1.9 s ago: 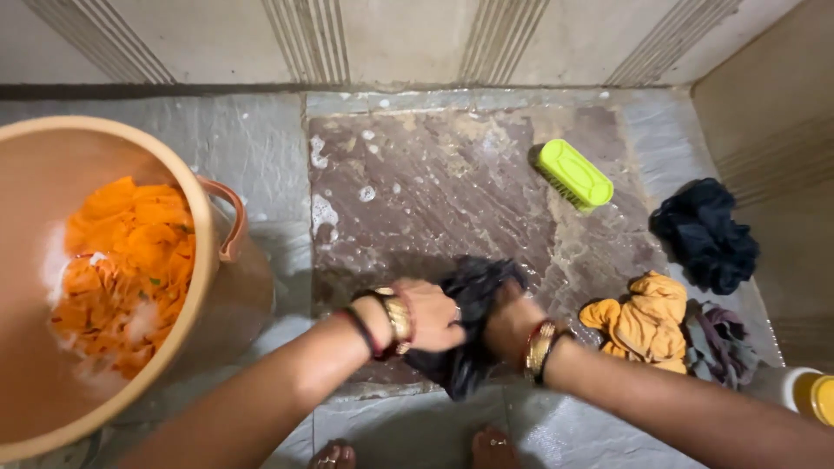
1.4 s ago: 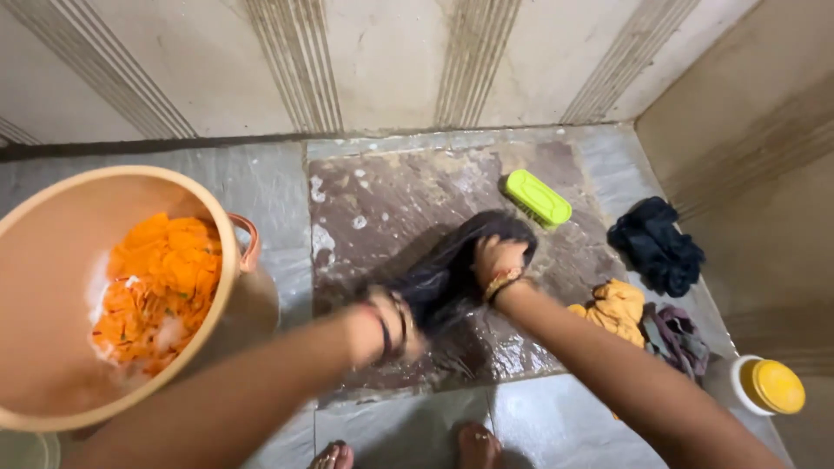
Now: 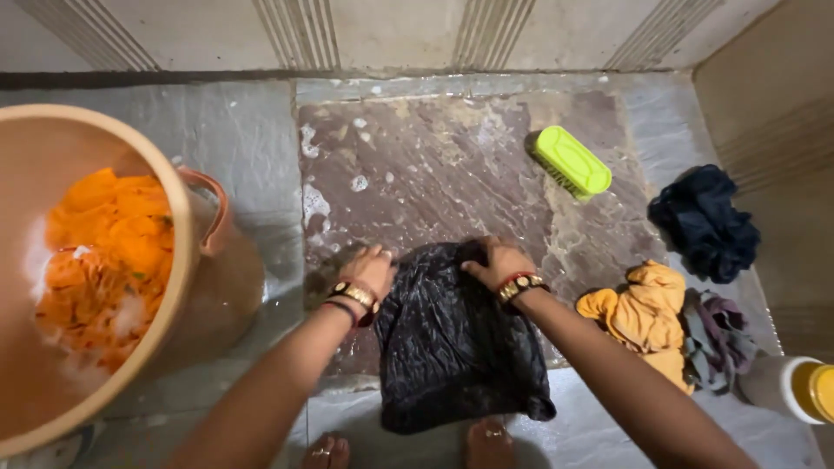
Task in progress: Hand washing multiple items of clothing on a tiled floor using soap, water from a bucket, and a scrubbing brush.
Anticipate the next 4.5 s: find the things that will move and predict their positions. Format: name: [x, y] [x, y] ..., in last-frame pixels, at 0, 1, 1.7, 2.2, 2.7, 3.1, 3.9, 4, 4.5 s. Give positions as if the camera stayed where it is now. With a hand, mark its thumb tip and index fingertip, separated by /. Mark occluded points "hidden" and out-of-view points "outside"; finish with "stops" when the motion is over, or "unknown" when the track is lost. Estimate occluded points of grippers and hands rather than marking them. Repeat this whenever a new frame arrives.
dark grey wet garment: [456, 336] [409, 208] stops
peach plastic bucket: [94, 276] [94, 276] [188, 261] [244, 252] [268, 246] [251, 247] [252, 246] [256, 247] [260, 247]
bright orange patterned garment: [107, 267] [107, 267] [107, 267] [212, 256] [327, 253] [348, 249] [367, 265] [373, 266] [387, 265]
left hand: [387, 275]/[395, 264] [380, 348]/[387, 323] unknown
right hand: [471, 265]/[476, 253] [592, 189]/[589, 187] [314, 297]/[333, 264] [373, 215]/[361, 203] [296, 251]/[310, 184] [242, 291]/[241, 236] [292, 235]/[303, 206] [299, 232]/[309, 207] [346, 223]/[318, 224]

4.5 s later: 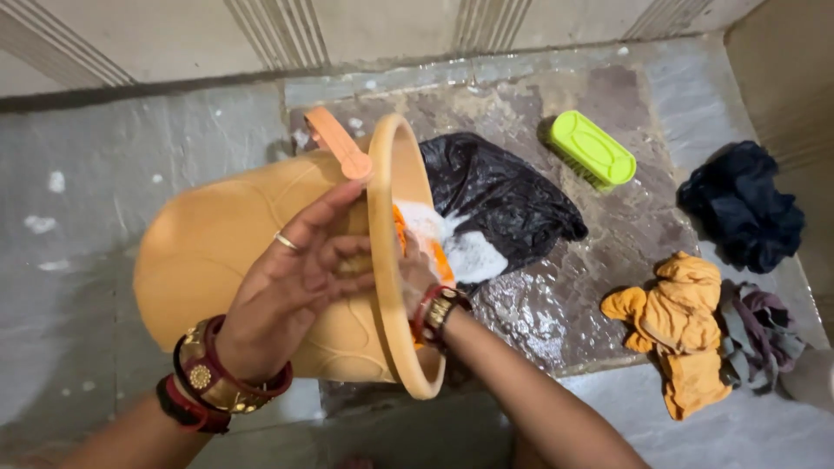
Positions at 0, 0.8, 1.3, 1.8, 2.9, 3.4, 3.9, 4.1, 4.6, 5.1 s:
dark grey wet garment: [495, 208] [495, 208] [495, 208] [495, 208] [420, 215] [436, 205] [456, 185] [454, 205] [449, 193] [455, 184]
peach plastic bucket: [297, 261] [295, 266] [194, 261] [88, 256] stops
lime green scrubbing brush: [592, 149] [592, 149] [592, 149] [573, 166] [511, 149] [453, 170] [371, 267] [435, 116] [508, 169] [476, 250]
bright orange patterned garment: [420, 267] [406, 282] [287, 281] [90, 279] stops
left hand: [321, 275]/[349, 195] [384, 236]/[380, 173] unknown
right hand: [388, 230]/[356, 233] [379, 280]/[396, 227] [492, 189]/[498, 165] [560, 193]/[592, 155] [478, 204]/[482, 173] [471, 203]/[464, 184] [387, 224]/[408, 205] [420, 178]/[393, 155] [530, 202]/[517, 174] [492, 252]/[470, 231]

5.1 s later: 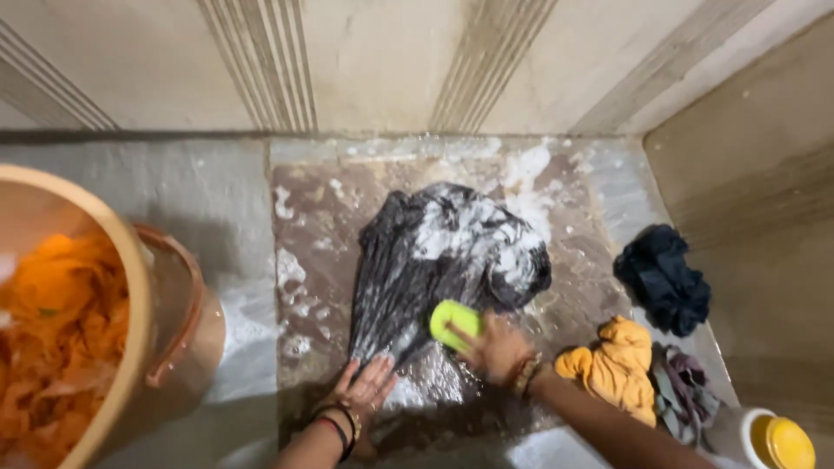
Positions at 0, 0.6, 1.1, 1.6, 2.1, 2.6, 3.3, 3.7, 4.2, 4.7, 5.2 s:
dark grey wet garment: [440, 263] [447, 264] [441, 259] [413, 268] [414, 281] [412, 277] [435, 288] [449, 262] [453, 264] [460, 287] [441, 272]
lime green scrubbing brush: [457, 326] [461, 329] [598, 251] [470, 267] [438, 257] [407, 327] [408, 249] [441, 304] [426, 308] [470, 188] [541, 247]
left hand: [375, 454]/[394, 372] [376, 433]/[400, 370] [499, 303]/[498, 296] [402, 379]/[406, 365] [397, 420]/[409, 373] [401, 413]/[410, 377] [404, 372]/[393, 367] [434, 386]/[444, 353] [434, 403]/[449, 362] [438, 410]/[451, 377] [433, 232]/[430, 209]
right hand: [474, 327]/[452, 304] [485, 331]/[470, 296] [598, 241]/[605, 222] [481, 297]/[488, 260] [453, 269]/[457, 256] [418, 310]/[437, 282] [406, 275]/[404, 227] [458, 302]/[456, 270] [428, 309]/[435, 280] [453, 238]/[475, 221] [522, 261]/[536, 237]

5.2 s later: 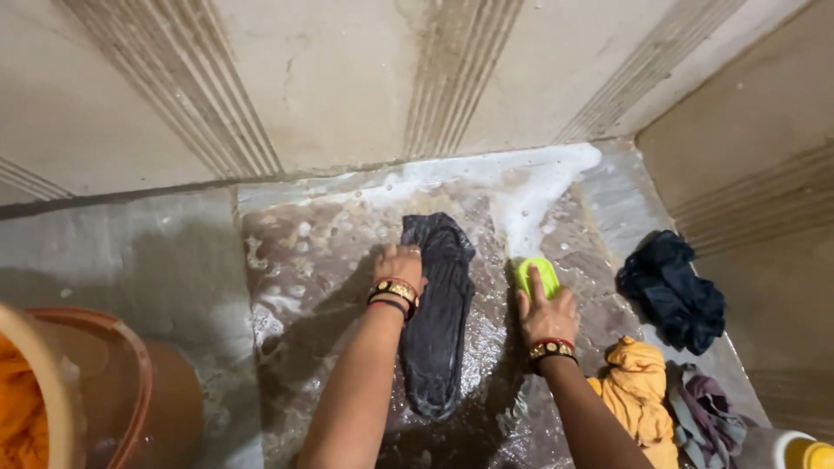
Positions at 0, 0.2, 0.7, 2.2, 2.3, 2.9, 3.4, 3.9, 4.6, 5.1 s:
dark grey wet garment: [437, 313] [439, 315] [419, 270] [424, 340] [426, 342] [435, 383] [423, 338] [422, 316] [455, 372] [458, 382]
lime green scrubbing brush: [537, 280] [544, 279] [541, 305] [523, 265] stops
left hand: [424, 271]/[419, 247] [446, 270]/[438, 252] [467, 369]/[470, 346] [409, 277]/[383, 253] [420, 298]/[414, 287] [432, 368]/[430, 346] [427, 323]/[413, 308] [425, 294]/[405, 273] [452, 363]/[443, 351] [450, 379]/[439, 347]
right hand: [523, 293]/[535, 266] [522, 291]/[534, 263] [521, 302]/[532, 274] [411, 278]/[411, 260] [430, 288]/[428, 288] [433, 360]/[431, 340] [430, 317]/[437, 301] [433, 289]/[432, 288] [465, 351]/[452, 360] [470, 369]/[460, 369]

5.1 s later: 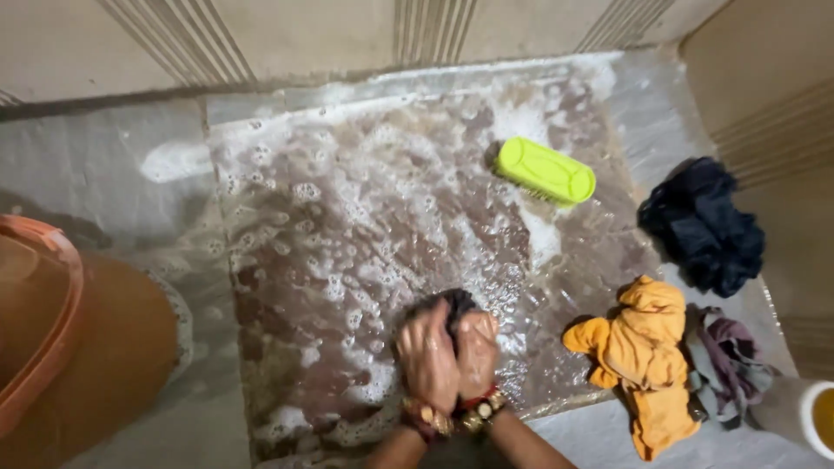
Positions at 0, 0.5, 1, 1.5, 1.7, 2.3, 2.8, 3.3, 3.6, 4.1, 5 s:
dark grey wet garment: [451, 323] [448, 331] [457, 322] [448, 281] [445, 339] [458, 329] [457, 339] [454, 355] [460, 296] [472, 306] [449, 365]
left hand: [442, 320]/[433, 286] [444, 290]/[446, 280] [452, 296]/[452, 292] [443, 266]/[432, 245] [453, 328]/[459, 315] [459, 302]/[450, 301] [456, 331]/[460, 320] [455, 323]/[456, 306] [456, 269]/[450, 247] [461, 294]/[468, 282] [460, 344]/[449, 333]
right hand: [464, 311]/[454, 311] [462, 296]/[453, 280] [454, 292]/[462, 286] [449, 267]/[454, 261] [453, 324]/[457, 309] [462, 309]/[462, 313] [474, 337]/[471, 336] [468, 350]/[461, 332] [456, 275]/[460, 263] [466, 312]/[459, 287] [459, 343]/[462, 336]

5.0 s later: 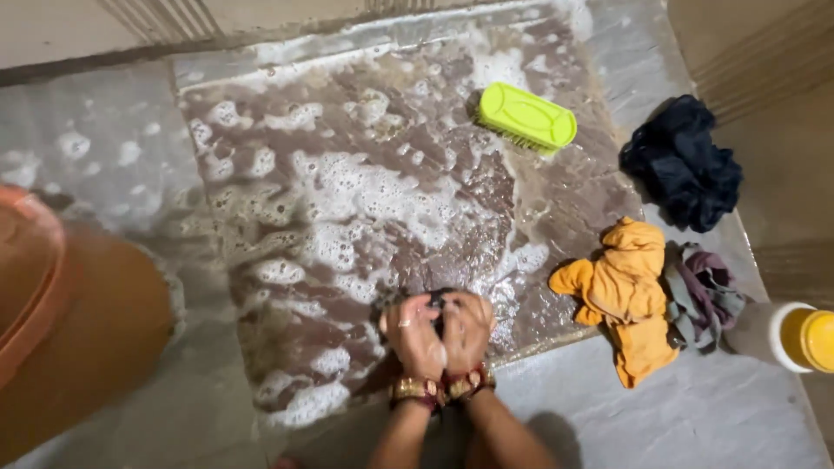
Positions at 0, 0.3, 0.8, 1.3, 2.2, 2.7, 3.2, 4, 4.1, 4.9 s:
dark grey wet garment: [438, 315] [434, 256] [451, 283] [469, 318] [397, 404] [253, 231] [439, 331] outside outside [474, 452]
left hand: [447, 294]/[436, 284] [439, 248]/[434, 220] [451, 280]/[450, 266] [494, 345]/[497, 312] unknown
right hand: [447, 293]/[448, 287] [443, 236]/[451, 231] [457, 281]/[454, 261] [519, 254]/[477, 223] [393, 177]/[319, 187] [327, 154]/[274, 150] [486, 380]/[478, 237] outside/[436, 356] outside/[458, 393] [580, 453]/[594, 413]

